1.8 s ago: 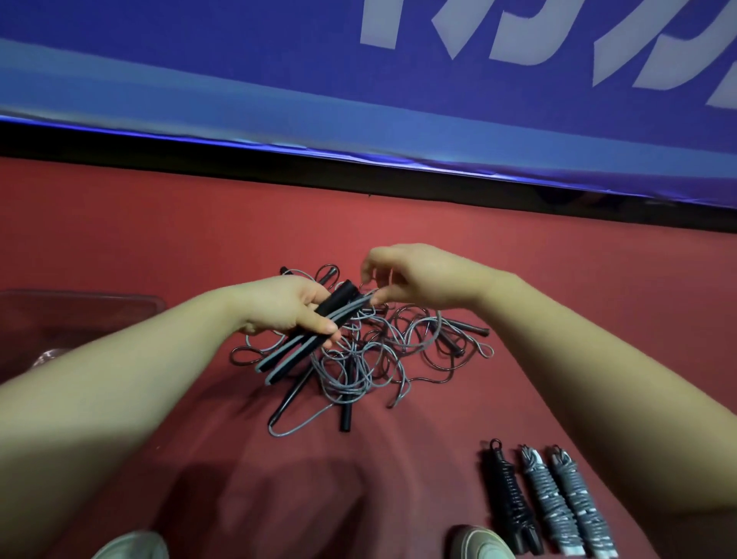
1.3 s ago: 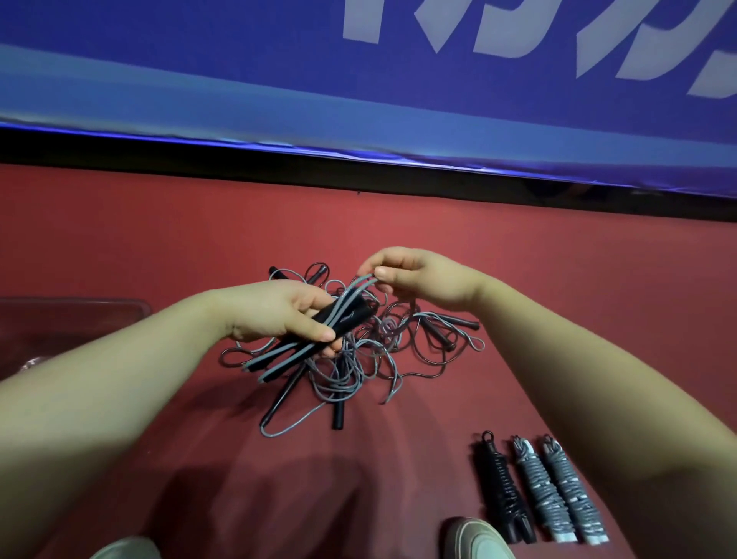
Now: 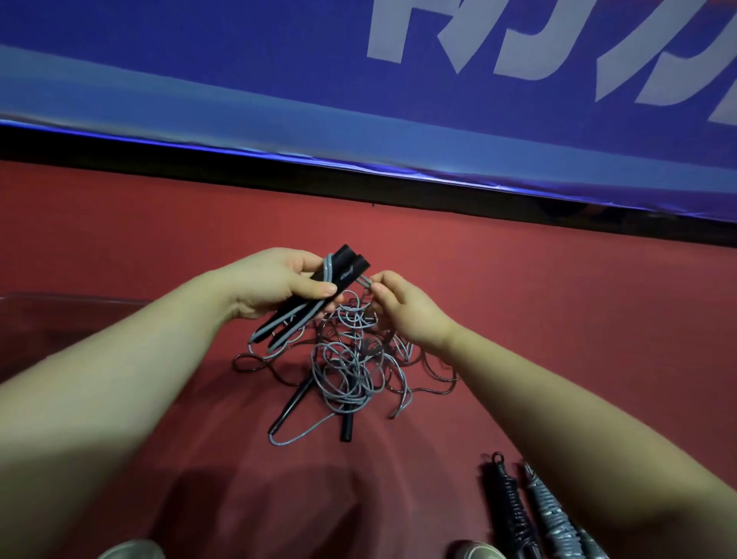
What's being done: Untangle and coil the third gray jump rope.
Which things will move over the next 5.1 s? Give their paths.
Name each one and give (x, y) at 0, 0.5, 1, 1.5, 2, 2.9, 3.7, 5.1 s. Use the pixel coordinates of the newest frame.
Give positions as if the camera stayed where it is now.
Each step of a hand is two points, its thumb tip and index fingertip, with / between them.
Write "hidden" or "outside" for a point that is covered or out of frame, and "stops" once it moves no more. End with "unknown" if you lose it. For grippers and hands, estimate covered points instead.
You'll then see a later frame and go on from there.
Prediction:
gray jump rope with black handles: (316, 294) (311, 259) (312, 262) (367, 339) (329, 242) (299, 229) (372, 345) (351, 234)
left hand: (332, 296)/(342, 286) (328, 251)/(331, 246) (319, 277)/(313, 264) (365, 358)/(357, 346) (347, 234)/(355, 211) (315, 228)/(314, 199) (377, 368)/(357, 347) (368, 237)/(389, 212)
right hand: (372, 281)/(366, 294) (392, 279)/(395, 298) (352, 270)/(358, 265) (386, 294)/(397, 299) (379, 258)/(374, 268) (347, 256)/(354, 275) (386, 311)/(392, 311) (376, 243)/(365, 263)

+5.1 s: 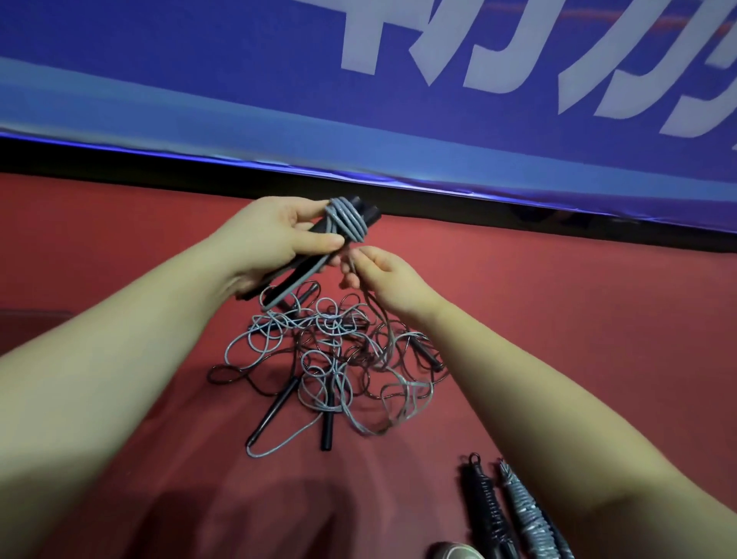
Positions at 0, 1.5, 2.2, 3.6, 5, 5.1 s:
gray jump rope with black handles: (322, 244) (306, 218) (266, 224) (360, 300) (285, 222) (271, 221)
left hand: (338, 247)/(358, 223) (321, 225)/(320, 181) (276, 237)/(259, 208) (366, 324)/(357, 293) (301, 218)/(295, 229) (287, 217)/(281, 222)
right hand: (348, 253)/(338, 273) (322, 267)/(313, 275) (311, 272)/(333, 285) (371, 302)/(373, 317) (320, 249)/(303, 256) (322, 242)/(305, 259)

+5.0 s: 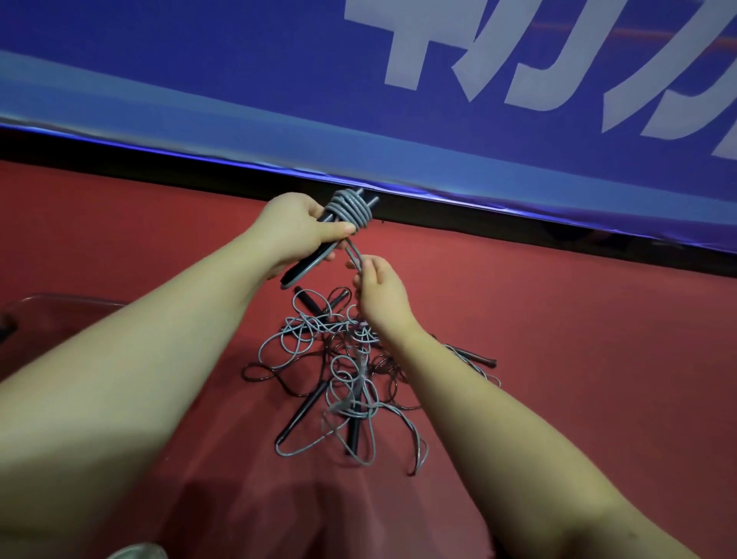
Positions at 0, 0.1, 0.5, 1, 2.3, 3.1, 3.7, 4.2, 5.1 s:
gray jump rope with black handles: (334, 231) (321, 228) (312, 217) (317, 254) (429, 284) (381, 267) (382, 248) (353, 235) (334, 232)
left hand: (351, 228)/(344, 238) (337, 225)/(330, 230) (326, 215)/(320, 222) (324, 271)/(325, 259) (433, 310)/(410, 277) (371, 302)/(370, 304) (384, 275)/(386, 279) (356, 261)/(358, 266) (333, 256)/(333, 257)
right hand: (364, 258)/(347, 263) (366, 251)/(349, 267) (384, 275)/(378, 291) (379, 262)/(387, 278) (431, 304)/(439, 306) (412, 233)/(426, 267) (401, 248)/(395, 271) (408, 253)/(410, 271) (427, 270)/(425, 292)

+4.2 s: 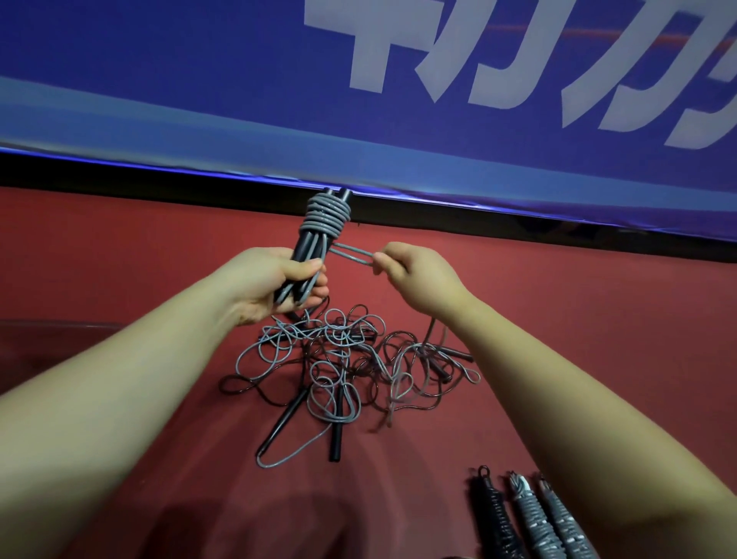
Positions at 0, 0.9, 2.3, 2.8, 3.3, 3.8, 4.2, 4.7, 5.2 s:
gray jump rope with black handles: (317, 241) (299, 239) (387, 359) (395, 374) (410, 287) (328, 227) (318, 214) (290, 231) (355, 314)
left hand: (321, 266)/(323, 271) (300, 263)/(300, 264) (352, 334)/(362, 338) (371, 371)/(374, 357) (388, 310)/(399, 304) (323, 254)/(324, 257) (316, 239)/(317, 241) (288, 254)/(289, 254) (333, 326)/(329, 320)
right hand: (373, 255)/(376, 273) (395, 271)/(394, 292) (404, 297)/(432, 298) (409, 292)/(402, 290) (408, 304)/(416, 300) (363, 258)/(371, 276) (376, 265)/(374, 284) (383, 268)/(397, 292) (348, 274)/(353, 269)

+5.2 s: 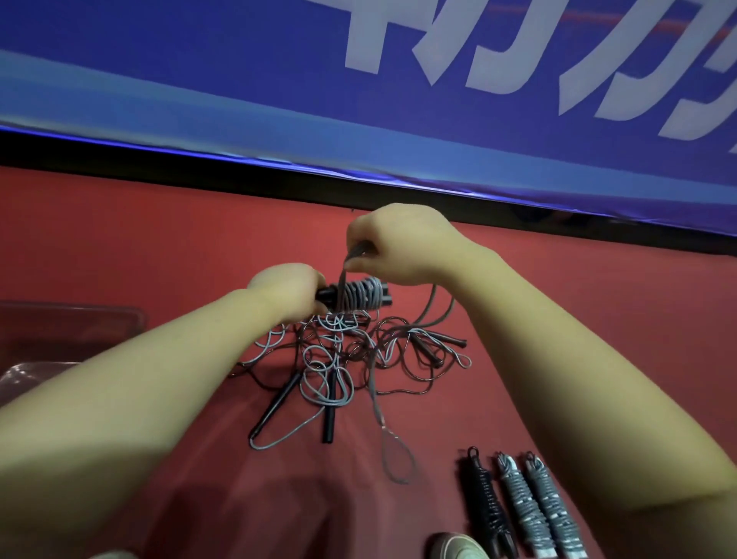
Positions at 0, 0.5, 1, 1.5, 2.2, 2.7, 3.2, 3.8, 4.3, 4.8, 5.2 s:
gray jump rope with black handles: (350, 296) (389, 373) (393, 340) (402, 335) (335, 227) (307, 201) (318, 251) (384, 347) (421, 277) (334, 210) (336, 199)
left hand: (327, 308)/(323, 303) (365, 365)/(369, 357) (370, 345)/(360, 339) (369, 333)/(378, 328) (313, 240)/(314, 251) (285, 217)/(290, 225) (294, 252)/(282, 248) (362, 333)/(366, 327) (390, 282)/(386, 280) (312, 224)/(321, 238) (312, 207)/(323, 230)
right hand: (344, 255)/(349, 250) (408, 306)/(418, 313) (400, 267)/(402, 265) (397, 308)/(402, 321) (350, 272)/(344, 281) (370, 280)/(364, 288) (349, 297)/(365, 311) (385, 286)/(388, 277) (397, 288)/(391, 291) (347, 267)/(340, 265) (357, 251)/(354, 274)

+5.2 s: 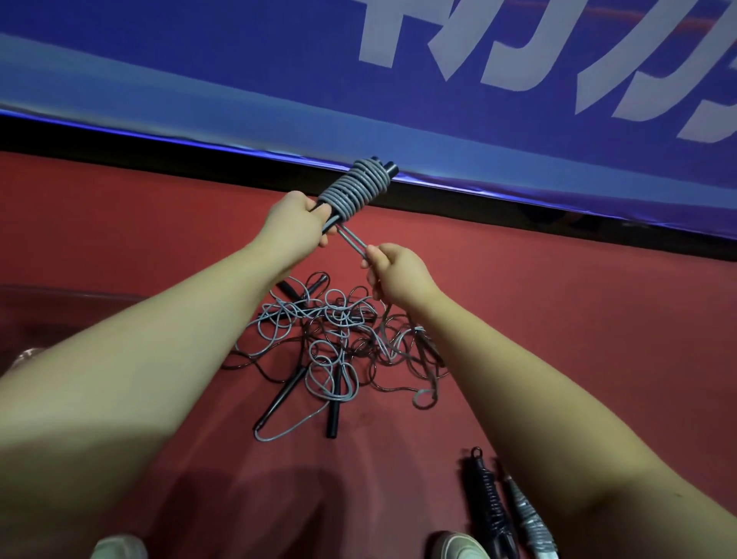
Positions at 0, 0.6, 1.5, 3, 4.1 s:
gray jump rope with black handles: (349, 194) (304, 182) (373, 264) (335, 181) (328, 203)
left hand: (324, 201)/(334, 225) (283, 194)/(296, 208) (341, 260)/(339, 252) (314, 202)/(320, 201) (301, 217)/(311, 225)
right hand: (368, 247)/(364, 270) (371, 264)/(347, 298) (370, 206)/(372, 239) (336, 251)/(338, 272) (357, 288)/(370, 285)

